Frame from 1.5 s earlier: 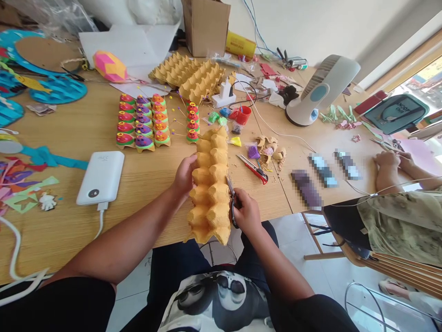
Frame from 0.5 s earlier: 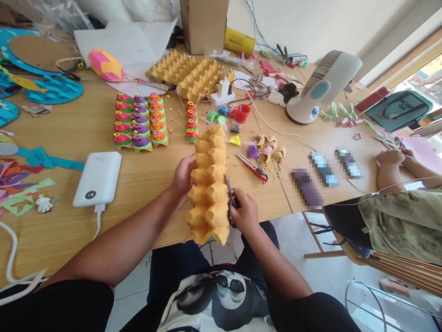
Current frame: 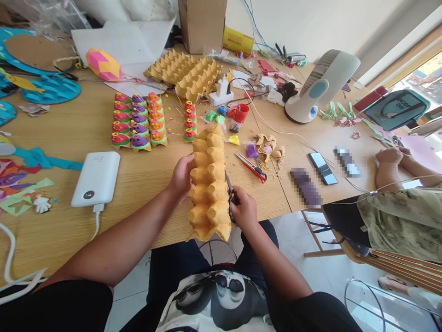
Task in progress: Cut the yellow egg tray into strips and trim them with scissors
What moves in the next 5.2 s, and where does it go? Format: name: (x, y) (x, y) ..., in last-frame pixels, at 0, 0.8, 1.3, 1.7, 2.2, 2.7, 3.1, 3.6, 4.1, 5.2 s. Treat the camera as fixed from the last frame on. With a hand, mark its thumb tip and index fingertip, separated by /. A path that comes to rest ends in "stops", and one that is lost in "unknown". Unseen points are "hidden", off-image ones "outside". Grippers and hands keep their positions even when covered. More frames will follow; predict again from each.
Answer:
black-handled scissors: (231, 196) (237, 195) (230, 193) (229, 193) (232, 191) (239, 166) (228, 161) (227, 162) (228, 161) (234, 163)
left hand: (196, 153)/(202, 154) (195, 153)/(199, 144) (190, 149)/(196, 140) (191, 150)/(195, 140) (194, 153)/(197, 139) (193, 153)/(193, 141) (191, 156)/(192, 142) (191, 156)/(193, 147) (193, 156)/(195, 149) (190, 156)/(192, 146)
right hand: (226, 198)/(224, 193) (227, 194)/(229, 192) (223, 194)/(225, 191) (223, 193)/(224, 191) (224, 191)/(227, 191) (225, 162)/(231, 162) (221, 164)/(222, 160) (222, 165)/(222, 158) (221, 162)/(222, 159) (222, 159)/(227, 157)

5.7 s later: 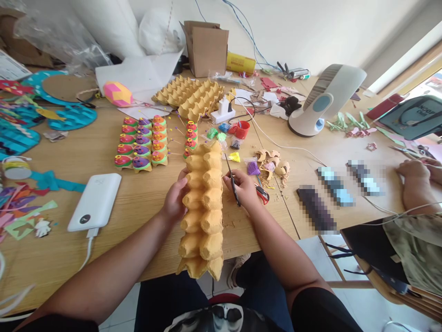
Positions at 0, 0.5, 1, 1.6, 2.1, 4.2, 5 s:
yellow two-row egg tray strip: (204, 208) (205, 210) (211, 210) (215, 208) (214, 209) (237, 217) (239, 220)
left hand: (188, 177)/(189, 167) (193, 178)/(196, 168) (196, 181)/(202, 168) (199, 181)/(202, 172) (198, 179)/(202, 171) (191, 172)/(207, 177) (192, 188)/(214, 196)

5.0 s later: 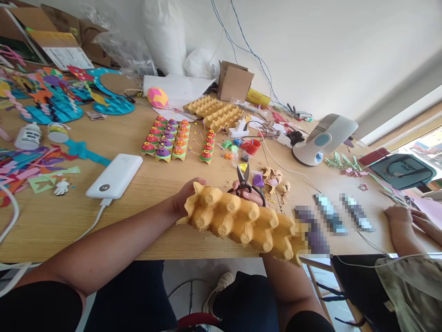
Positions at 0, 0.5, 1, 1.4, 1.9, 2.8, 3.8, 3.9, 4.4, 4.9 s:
yellow two-row egg tray strip: (242, 221) (242, 196) (239, 176) (232, 185) (227, 177) (223, 176) (219, 171) stops
black-handled scissors: hidden (251, 172) (255, 178) (258, 182) (255, 180) (253, 216) (235, 247) (235, 246) (238, 245) (239, 243)
left hand: (207, 182)/(222, 195) (198, 198)/(222, 193) (200, 198)/(221, 181) (215, 186)/(233, 181) (217, 195)/(228, 175) (210, 184)/(224, 168) (206, 181)/(220, 167) (206, 181)/(220, 167) (208, 184)/(218, 169) (208, 182)/(218, 170)

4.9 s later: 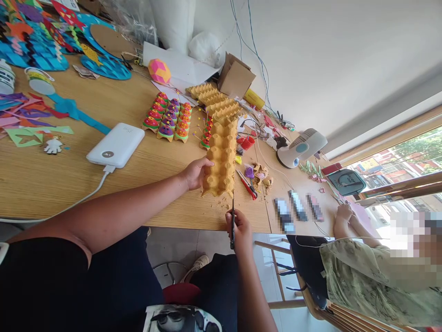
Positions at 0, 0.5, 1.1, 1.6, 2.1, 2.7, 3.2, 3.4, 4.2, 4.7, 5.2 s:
yellow two-row egg tray strip: (222, 157) (223, 160) (222, 158) (223, 160) (222, 160) (222, 161) (222, 161) (221, 160) (223, 166) stops
right hand: (222, 211)/(224, 218) (227, 208)/(228, 217) (221, 216)/(224, 218) (223, 214)/(223, 219) (220, 216)/(222, 219) (225, 215)/(225, 219) (229, 217)/(232, 213) (230, 216)/(233, 210) (234, 224)/(235, 216) (228, 215)/(230, 208) (219, 219)/(220, 211)

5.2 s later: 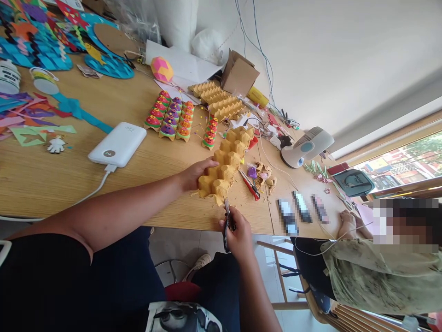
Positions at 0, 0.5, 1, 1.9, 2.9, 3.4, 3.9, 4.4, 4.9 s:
right hand: (221, 220)/(222, 211) (218, 214)/(221, 213) stops

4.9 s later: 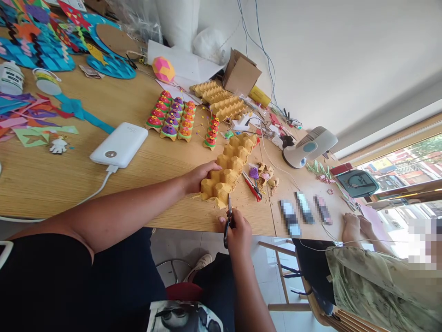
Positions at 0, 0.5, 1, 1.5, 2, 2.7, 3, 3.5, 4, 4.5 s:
yellow two-row egg tray strip: (228, 170) (227, 166) (228, 170) (229, 171) (230, 170) (227, 172) (227, 178) stops
black-handled scissors: (229, 218) (237, 219) (247, 204) (247, 201) (245, 204) (239, 208) (237, 209) (233, 211) stops
left hand: (222, 170)/(228, 162) (221, 167)/(227, 160) (222, 171)/(227, 164) (222, 171)/(225, 165) (223, 173)/(225, 164) (222, 166)/(230, 168) (224, 171)/(229, 176) stops
right hand: (222, 213)/(224, 216) (226, 216)/(227, 218) (233, 199)/(242, 198) (234, 196)/(242, 195) (228, 198)/(239, 197) (231, 205)/(235, 199) (230, 209)/(233, 201) (228, 209)/(228, 203) (228, 210)/(228, 206) (230, 209)/(229, 207)

